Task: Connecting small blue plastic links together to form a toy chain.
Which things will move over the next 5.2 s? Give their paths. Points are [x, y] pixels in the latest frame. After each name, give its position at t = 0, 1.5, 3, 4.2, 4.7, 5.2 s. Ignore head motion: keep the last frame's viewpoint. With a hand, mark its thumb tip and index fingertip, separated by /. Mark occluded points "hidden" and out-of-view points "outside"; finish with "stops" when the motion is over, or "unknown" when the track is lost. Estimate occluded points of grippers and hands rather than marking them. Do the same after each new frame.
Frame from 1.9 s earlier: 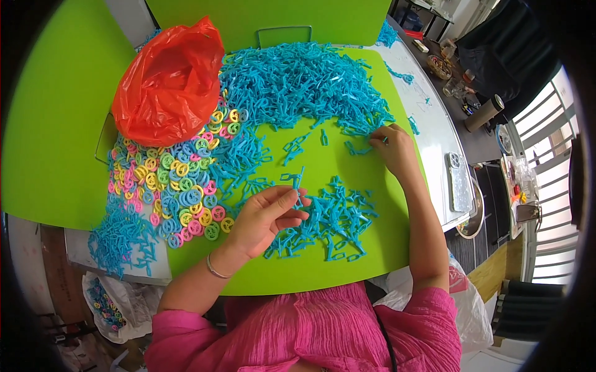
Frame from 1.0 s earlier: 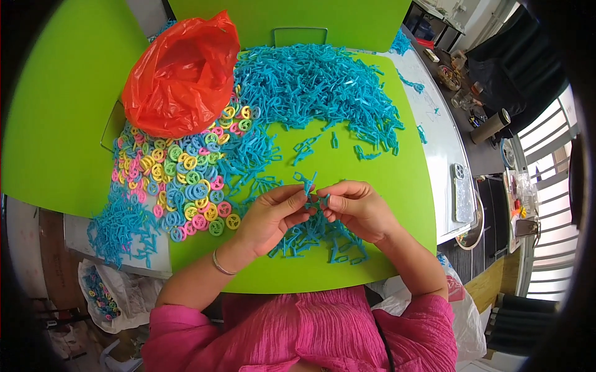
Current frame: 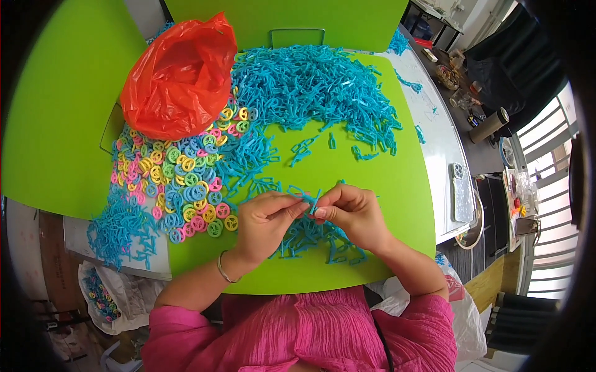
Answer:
blue plastic link: hidden hidden [325, 194] [332, 174] [335, 192] [332, 205]
small blue plastic connector: hidden hidden hidden [352, 177] [353, 206] [338, 221]
left hand: [302, 207]/[303, 201] [267, 215]/[271, 200] [315, 174]/[315, 176] [324, 180]/[331, 172] [326, 200]/[335, 193] [323, 213]/[331, 206]
right hand: [319, 210]/[319, 209] [378, 190]/[378, 184] [347, 204]/[344, 196] [361, 173]/[356, 171] [357, 207]/[354, 202] [342, 222]/[336, 218]

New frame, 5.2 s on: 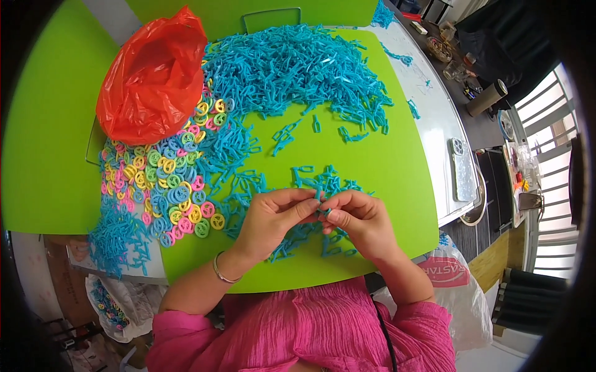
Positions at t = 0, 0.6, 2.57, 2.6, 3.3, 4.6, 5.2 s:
blue plastic link: [319, 195] [314, 197] [378, 178] stops
small blue plastic connector: hidden hidden hidden hidden [347, 183] [324, 205] [322, 217]
left hand: [309, 205]/[318, 195] [307, 207]/[314, 197] [299, 197]/[301, 187] [301, 197]/[302, 187] [304, 202]/[300, 197] [306, 204]/[314, 195] [312, 213]/[314, 207]
right hand: [330, 213]/[325, 208] [334, 212]/[326, 207] [390, 188]/[390, 181] [389, 187]/[389, 179] [350, 186]/[352, 181] [330, 204]/[327, 203] [327, 214]/[329, 212]

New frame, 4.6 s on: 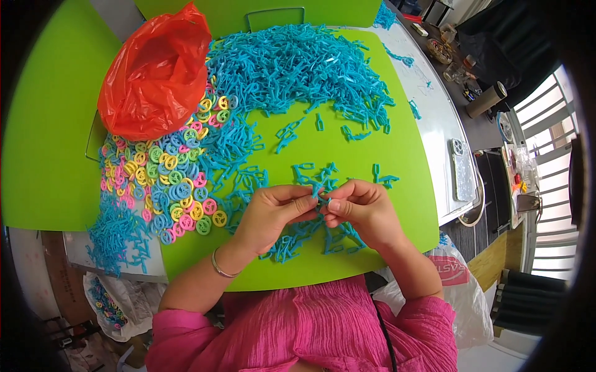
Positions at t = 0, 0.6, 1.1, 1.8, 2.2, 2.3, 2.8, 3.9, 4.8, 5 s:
blue plastic link: [317, 192] [320, 201] [143, 197] hidden hidden hidden hidden hidden hidden hidden
small blue plastic connector: [327, 202] [326, 214] hidden hidden hidden hidden hidden hidden hidden hidden
blue plastic link: [301, 170] [301, 170] [301, 170] [301, 170] [309, 178] [310, 179] [330, 177] [333, 179] [331, 195] [334, 196]
small blue plastic connector: hidden hidden hidden [339, 179] [350, 186] [349, 189] [344, 198] [342, 200] [335, 212] [339, 211]
left hand: [309, 201]/[317, 193] [316, 211]/[317, 204] [152, 203]/[143, 193] [270, 185]/[264, 175] [306, 188]/[297, 178] [306, 186]/[299, 175] [325, 189]/[330, 178] [324, 188]/[328, 184] [324, 204]/[321, 203] [327, 206]/[325, 206]
right hand: [334, 202]/[330, 200] [330, 211]/[332, 210] [383, 176]/[381, 167] [349, 180]/[348, 175] [355, 188]/[348, 178] [353, 192]/[347, 184] [346, 204]/[346, 197] [348, 200]/[345, 195] [339, 217]/[344, 215] [343, 216]/[347, 212]

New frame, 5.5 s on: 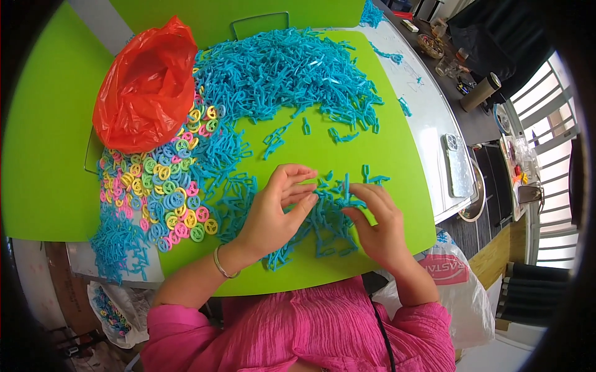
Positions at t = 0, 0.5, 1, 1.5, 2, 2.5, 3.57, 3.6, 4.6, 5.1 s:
blue plastic link: [347, 194] [411, 178] [397, 180] stops
blue plastic link: hidden hidden hidden hidden [314, 214] [312, 172] [323, 177] [324, 176] hidden hidden
small blue plastic connector: hidden hidden hidden [313, 194] [341, 179] [330, 193] [327, 189] [327, 188] hidden hidden
left hand: [312, 200]/[306, 174] [302, 194]/[304, 183] [306, 196]/[305, 185] [300, 218]/[296, 206] [313, 222]/[307, 208] [310, 184]/[316, 176] [316, 194]/[321, 183] [318, 195]/[324, 183] [322, 195]/[321, 193] [291, 166]/[299, 163]
right hand: [350, 209]/[351, 188] [413, 197]/[417, 180] [346, 196]/[345, 189] [322, 197]/[323, 186] [342, 183]/[341, 177] [337, 197]/[338, 187] [329, 198]/[330, 188] [332, 197]/[331, 185] [354, 212]/[353, 205] [340, 188]/[341, 180]

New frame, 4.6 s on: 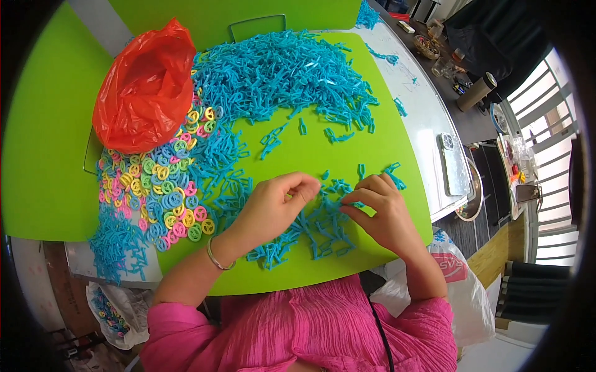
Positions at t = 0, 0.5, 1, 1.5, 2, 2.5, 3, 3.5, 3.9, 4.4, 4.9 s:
blue plastic link: hidden [294, 167] [296, 168] [305, 169] [304, 169] [308, 170] [308, 173] [319, 173] [384, 174] [379, 168] [379, 168]
left hand: [319, 193]/[317, 191] [288, 165]/[296, 162] [293, 172]/[296, 167] [302, 180]/[307, 173] [297, 174]/[303, 168] [300, 179]/[307, 171] [305, 186]/[306, 180] [305, 184]/[300, 153] [303, 185]/[304, 168] [304, 202]/[299, 196] [316, 193]/[321, 199]
right hand: [350, 211]/[349, 203] [336, 187]/[337, 179] [326, 191]/[326, 187] [319, 189]/[320, 182] [333, 178]/[327, 171] [326, 182]/[320, 180] [320, 192]/[317, 189] [327, 194]/[324, 171] [388, 188]/[388, 170] [348, 206]/[349, 197] [324, 205]/[318, 200]

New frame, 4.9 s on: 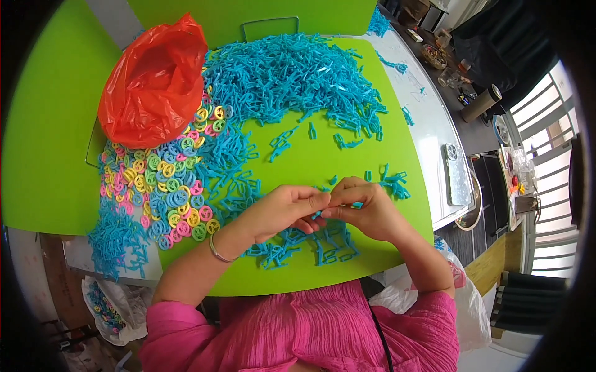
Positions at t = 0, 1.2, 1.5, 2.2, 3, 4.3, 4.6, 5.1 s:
blue plastic link: [316, 215] [314, 173] [312, 171] [316, 172] [315, 176] [401, 186] [397, 184] [397, 184]
small blue plastic connector: hidden [328, 175] [328, 175] [325, 182] [322, 188] hidden hidden hidden
left hand: [324, 197]/[328, 204] [308, 179]/[314, 170] [308, 180]/[312, 173] [306, 181]/[314, 173] [311, 186]/[313, 182] [296, 167]/[296, 147] [296, 202]/[292, 196] [307, 222]/[303, 208]
right hand: [331, 210]/[325, 205] [331, 183]/[329, 170] [334, 179]/[330, 168] [331, 183]/[328, 181] [326, 192]/[327, 191] [403, 200]/[408, 184] [389, 196]/[395, 179] [317, 193]/[323, 188]

